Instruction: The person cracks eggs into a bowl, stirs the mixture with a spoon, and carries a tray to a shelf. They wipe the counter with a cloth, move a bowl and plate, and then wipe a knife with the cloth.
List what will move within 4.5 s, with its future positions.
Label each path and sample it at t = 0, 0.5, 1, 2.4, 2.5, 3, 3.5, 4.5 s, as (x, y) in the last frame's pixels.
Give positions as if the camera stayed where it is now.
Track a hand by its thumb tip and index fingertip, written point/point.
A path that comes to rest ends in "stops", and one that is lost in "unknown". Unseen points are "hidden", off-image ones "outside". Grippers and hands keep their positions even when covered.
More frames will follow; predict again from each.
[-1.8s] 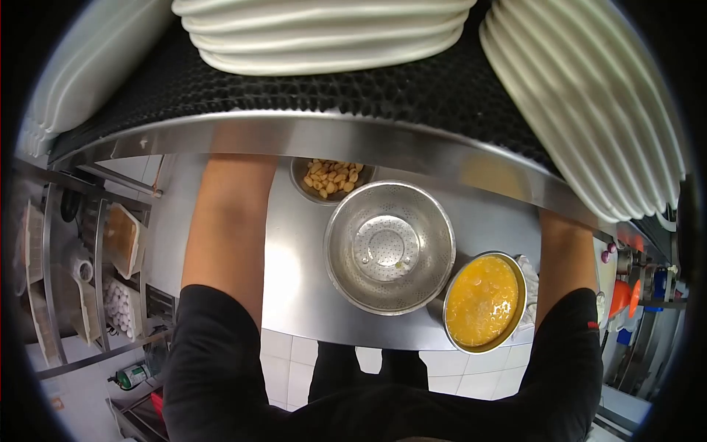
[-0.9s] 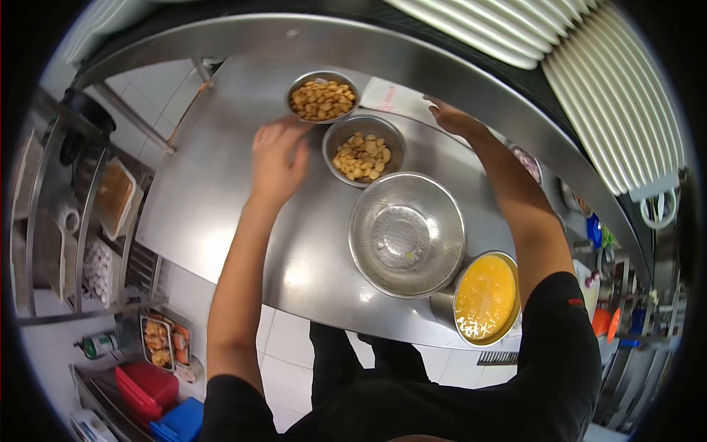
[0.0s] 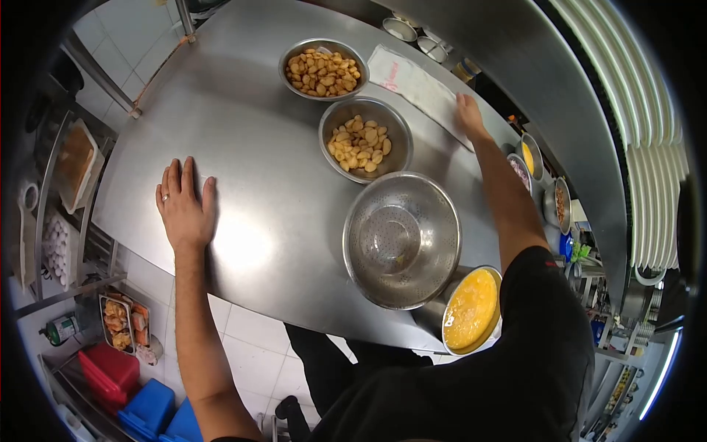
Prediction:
folded white towel with red print: (420, 91) (421, 87) (427, 80) (430, 78) (430, 78) (394, 59) stops
steel pot of beaten eggs: (466, 311) (466, 311) (466, 311) (466, 311) (466, 311) (466, 311) (467, 306) (512, 262)
left hand: (208, 181)/(187, 158) (207, 181)/(187, 160) (207, 181)/(187, 160) (208, 181)/(188, 159) (208, 181)/(188, 159) (208, 188)/(184, 166) (225, 226)/(190, 203) (225, 216)/(194, 195)
right hand: (456, 92)/(461, 92) (455, 98)/(469, 88) (398, 69)/(407, 56) (470, 96)/(479, 94) (470, 96)/(480, 93) (532, 212)/(533, 201) (479, 332)/(472, 324) (515, 294)/(518, 287)

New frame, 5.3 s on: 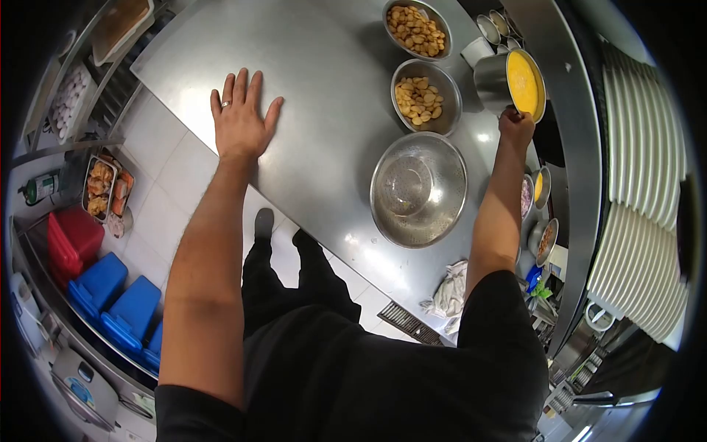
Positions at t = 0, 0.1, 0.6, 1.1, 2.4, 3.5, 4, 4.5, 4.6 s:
steel pot of beaten eggs: (513, 84) (511, 77) (507, 69) (504, 67) hidden hidden (507, 77) stops
large crumpled white cloth: (449, 292) (449, 292) (449, 292) (449, 292) (449, 292) (424, 262) (427, 256) (429, 261) (430, 262)
small crumpled pinkish-white rag: (453, 325) (453, 325) (453, 325) (453, 325) (453, 325) (464, 235) (465, 216) stops
steel bowl of chopped white food: (478, 342) (478, 342) (478, 342) (478, 342) (478, 342) (478, 342) (467, 338) (400, 344) (385, 344)
left hand: (278, 99)/(256, 73) (279, 99)/(257, 73) (279, 99)/(258, 72) (279, 99)/(259, 72) (306, 237)/(299, 212) (427, 290)/(450, 272) (431, 280)/(448, 267) unknown
right hand: (523, 109)/(526, 111) (521, 101)/(524, 102) (516, 87)/(520, 83) (517, 83)/(518, 83) (461, 322)/(470, 329) (461, 355)/(454, 354) (467, 352)/(463, 347) unknown

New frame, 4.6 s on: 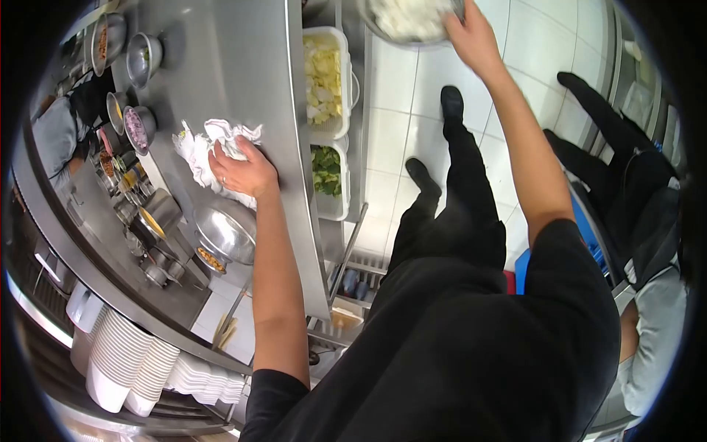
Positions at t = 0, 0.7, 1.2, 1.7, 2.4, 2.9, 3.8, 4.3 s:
large crumpled white cloth: (233, 158) (237, 157) (232, 155) (229, 146) (234, 137) (229, 149) (234, 156) (222, 171)
steel bowl of chopped white food: (411, 15) (334, 252) (334, 237) (334, 237) (334, 237) (334, 237) hidden hidden
round white plate: hidden (348, 90) (348, 90) (348, 90) (345, 87) (382, 78) outside (168, 113)
left hand: (240, 137)/(217, 144) (246, 146)/(222, 145) (243, 140)/(222, 141) (239, 141)/(218, 139) (250, 133)/(223, 128) (239, 136)/(219, 133) (233, 143)/(211, 143) (151, 174)/(170, 135)
right hand: (444, 14)/(449, 2) (344, 249)/(341, 238) (400, 182)/(402, 180) (377, 70)/(379, 68) (355, 84)/(358, 84) (410, 78)/(412, 83) (513, 20)/(487, 26) (189, 50)/(218, 30)

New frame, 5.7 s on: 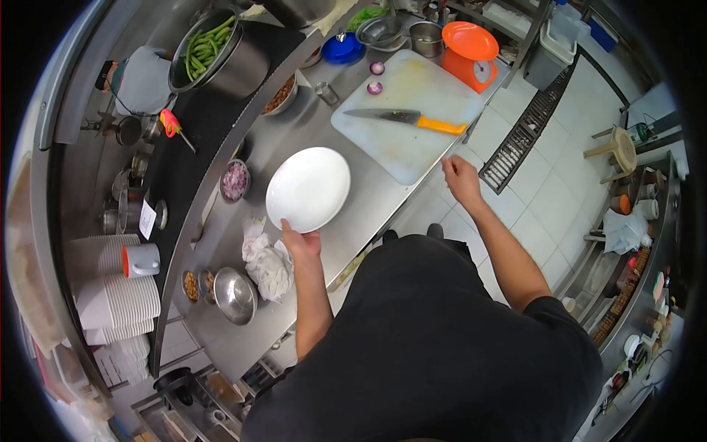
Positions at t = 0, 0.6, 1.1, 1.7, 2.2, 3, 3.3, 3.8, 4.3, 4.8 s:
large crumpled white cloth: (272, 271) (272, 271) (272, 271) (275, 270) (279, 265) (284, 256) (281, 252) (300, 276) (283, 282) (279, 269)
round white plate: (308, 189) (282, 154) stops
chef's knife with orange handle: (408, 117) (408, 117) (408, 117) (408, 117) (402, 116) (475, 124) (392, 191) (295, 250) (281, 267) (308, 267)
left hand: (283, 219)/(292, 206) (272, 182)/(283, 177) (281, 208)/(283, 207) (291, 261)/(268, 263) (295, 255)/(272, 258) (300, 249)/(270, 256) (287, 250)/(267, 253) (282, 277)/(292, 264) (276, 279)/(275, 267) (266, 265)/(272, 256)
right hand: (443, 160)/(446, 168) (431, 195)/(435, 196) (429, 197)/(434, 196) (410, 211)/(409, 202) (428, 134)/(421, 111) (486, 153)/(485, 138) (407, 211)/(403, 194) (302, 276)/(301, 272) (292, 292)/(292, 283) (309, 281)/(310, 278)

